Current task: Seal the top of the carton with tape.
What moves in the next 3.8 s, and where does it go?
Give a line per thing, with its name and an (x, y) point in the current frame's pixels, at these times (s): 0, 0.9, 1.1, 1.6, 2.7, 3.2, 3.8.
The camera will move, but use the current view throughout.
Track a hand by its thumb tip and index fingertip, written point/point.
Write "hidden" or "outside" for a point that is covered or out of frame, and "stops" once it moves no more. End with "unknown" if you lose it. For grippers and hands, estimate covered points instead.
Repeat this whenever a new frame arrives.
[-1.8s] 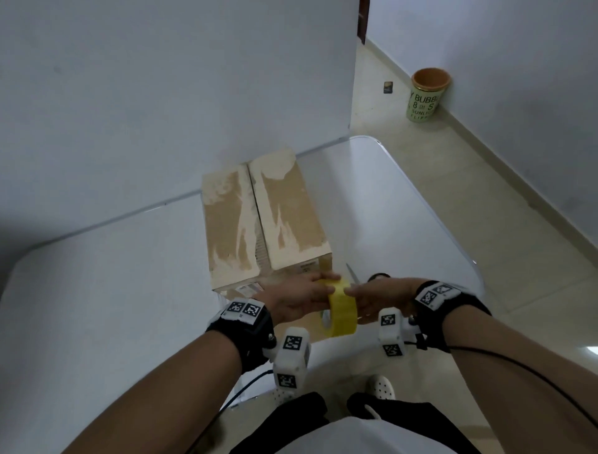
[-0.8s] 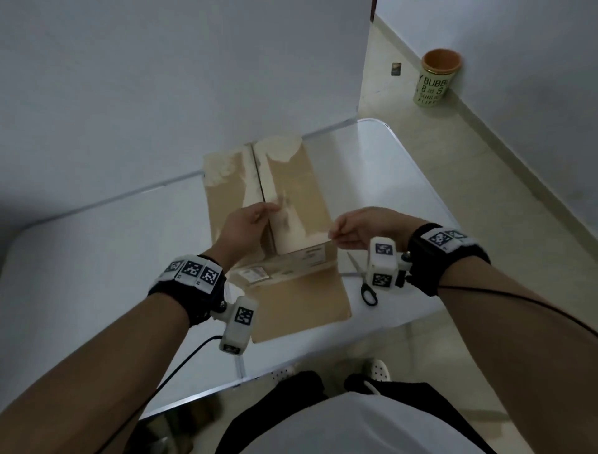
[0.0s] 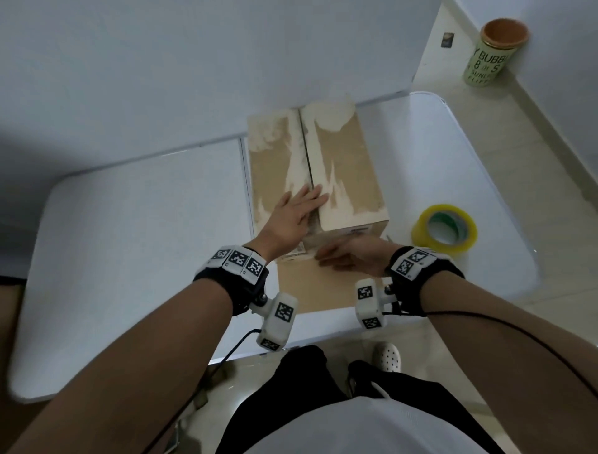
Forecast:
yellow tape roll: (445, 230) (444, 218) (437, 176) (353, 159) (335, 214) (333, 231) (358, 243)
left hand: (302, 215)/(324, 193) (335, 225)/(328, 190) (326, 182)/(326, 167) (295, 167)/(319, 136) (265, 191)/(273, 199) (264, 184)/(261, 189) (241, 207)/(239, 215)
right hand: (332, 254)/(317, 253) (428, 223)/(432, 229) (421, 184)/(421, 189) (353, 169)/(348, 150) (304, 185)/(341, 184) (313, 195)/(316, 209) (319, 208)/(346, 208)

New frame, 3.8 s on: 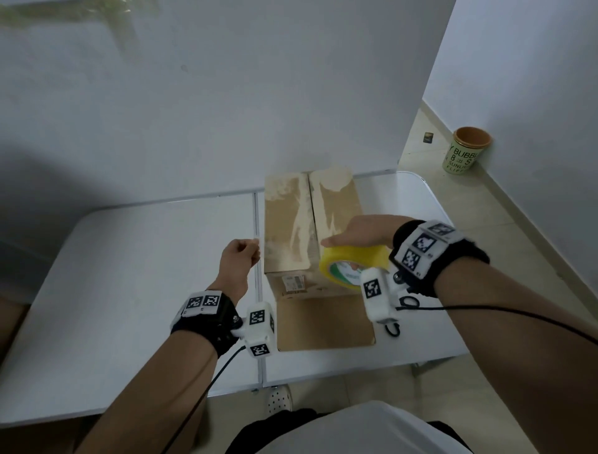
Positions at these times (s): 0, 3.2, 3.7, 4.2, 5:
yellow tape roll: (353, 264) (337, 276) (347, 269) (337, 268) (331, 268)
left hand: (257, 241)/(254, 247) (289, 271)/(282, 266) (311, 271)/(304, 265) (317, 272)/(311, 264) (254, 270)/(262, 274)
right hand: (323, 241)/(344, 247) (329, 259)/(335, 256) (337, 262)/(348, 257) (329, 253)/(339, 258) (321, 259)/(325, 256)

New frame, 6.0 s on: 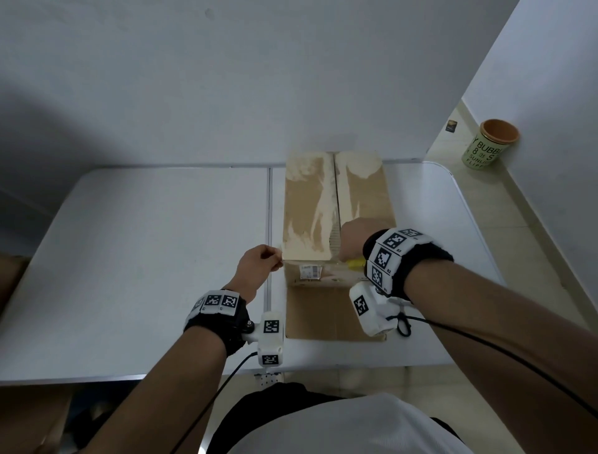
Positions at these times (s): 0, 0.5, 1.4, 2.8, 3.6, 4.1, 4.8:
yellow tape roll: (358, 263) (358, 262) (368, 256) (433, 254) (427, 248) (447, 254) (449, 238)
left hand: (276, 254)/(280, 256) (273, 245)/(276, 259) (325, 264)/(318, 254) (345, 267)/(346, 246) (345, 267)/(348, 246) (344, 267)/(349, 246) (427, 256)/(428, 246)
right hand: (341, 264)/(352, 254) (345, 247)/(354, 247) (345, 243)/(355, 238) (421, 262)/(441, 261) (422, 257)/(430, 252) (435, 253)/(453, 255) (435, 239)/(439, 252)

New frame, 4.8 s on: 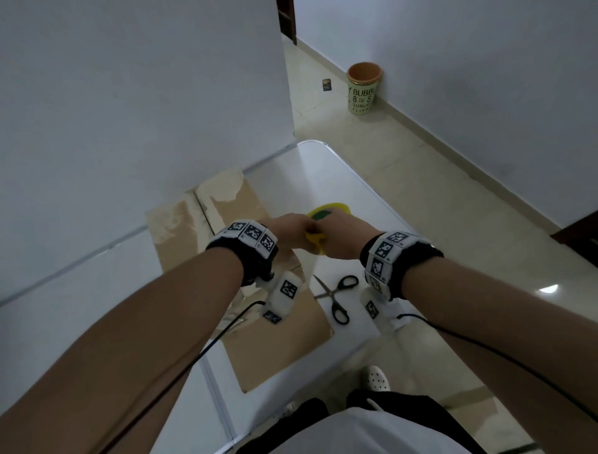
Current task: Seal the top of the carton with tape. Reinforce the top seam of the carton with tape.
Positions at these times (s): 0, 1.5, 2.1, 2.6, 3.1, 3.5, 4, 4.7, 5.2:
yellow tape roll: (327, 225) (333, 231) (332, 228) (334, 226) (334, 227) (335, 228) (330, 214) (341, 224) (391, 242)
black-handled scissors: (334, 296) (351, 281) (335, 287) (327, 277) (332, 276) (333, 277) (351, 272) (344, 254) (344, 254)
left hand: (317, 252)/(317, 238) (324, 248)/(327, 240) (329, 237)/(325, 237) (327, 238)/(326, 236) (328, 240)/(327, 238) (329, 239)/(327, 237) (330, 221)/(328, 222) (338, 234)/(335, 226) (315, 206)/(322, 200)
right hand: (313, 235)/(325, 242) (360, 280)/(362, 277) (330, 300)/(333, 297) (322, 289)/(318, 285) (325, 289)/(324, 287) (326, 289)/(327, 290) (344, 287)/(352, 287) (350, 237)/(340, 209) (376, 254)/(382, 254)

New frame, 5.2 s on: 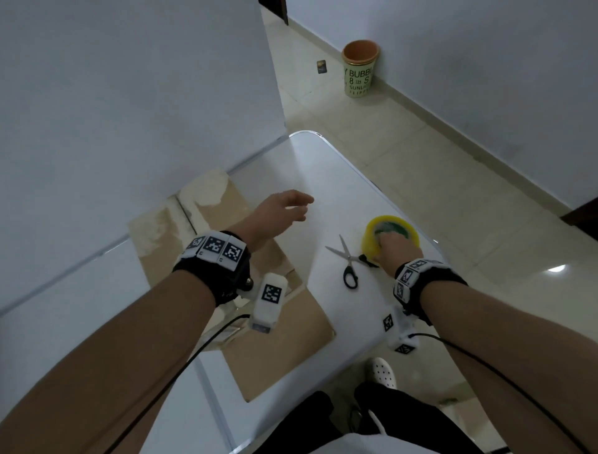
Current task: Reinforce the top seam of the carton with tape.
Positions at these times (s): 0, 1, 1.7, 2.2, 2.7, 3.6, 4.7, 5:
yellow tape roll: (390, 240) (378, 249) stops
left hand: (305, 208)/(313, 201) (213, 334)/(204, 330) (218, 320)/(215, 313) (271, 294)/(265, 266) (271, 293)/(267, 264) (273, 295)/(269, 259) (273, 294)/(269, 265) (268, 294)/(265, 270)
right hand: (374, 253)/(381, 254) (226, 319)/(229, 332) (279, 268)/(282, 285) (285, 264)/(295, 279) (297, 263)/(296, 261) (302, 266)/(298, 261) (316, 265)/(302, 264) (303, 261)/(291, 263)

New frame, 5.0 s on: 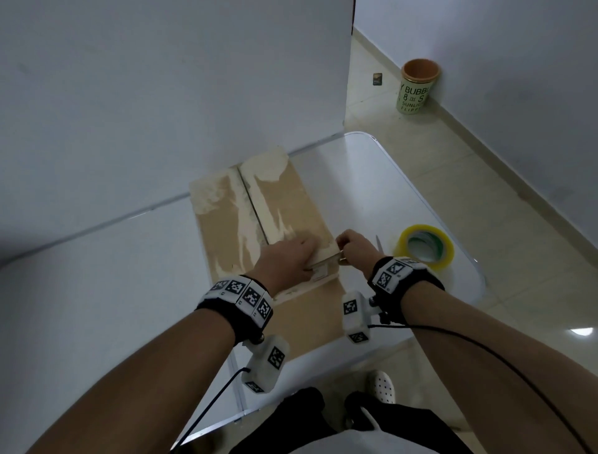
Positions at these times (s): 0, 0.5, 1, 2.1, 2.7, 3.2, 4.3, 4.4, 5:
brown cardboard carton: (265, 229) (256, 239) (253, 245) (228, 259) (247, 259) (210, 250) (263, 243) (262, 244) (269, 239)
left hand: (309, 271)/(309, 249) (262, 289)/(258, 285) (207, 307)/(202, 302) (256, 257)/(248, 226) (263, 320)/(271, 252) (283, 256)/(248, 225) (248, 294)/(271, 251) (290, 274)/(286, 237) (329, 207)/(339, 198)
right hand: (347, 248)/(335, 248) (294, 246)/(319, 249) (307, 255)/(315, 257) (271, 302)/(275, 305) (307, 208)/(321, 197) (302, 225)/(301, 226) (325, 238)/(331, 260) (347, 234)/(345, 251) (411, 257)/(411, 254)

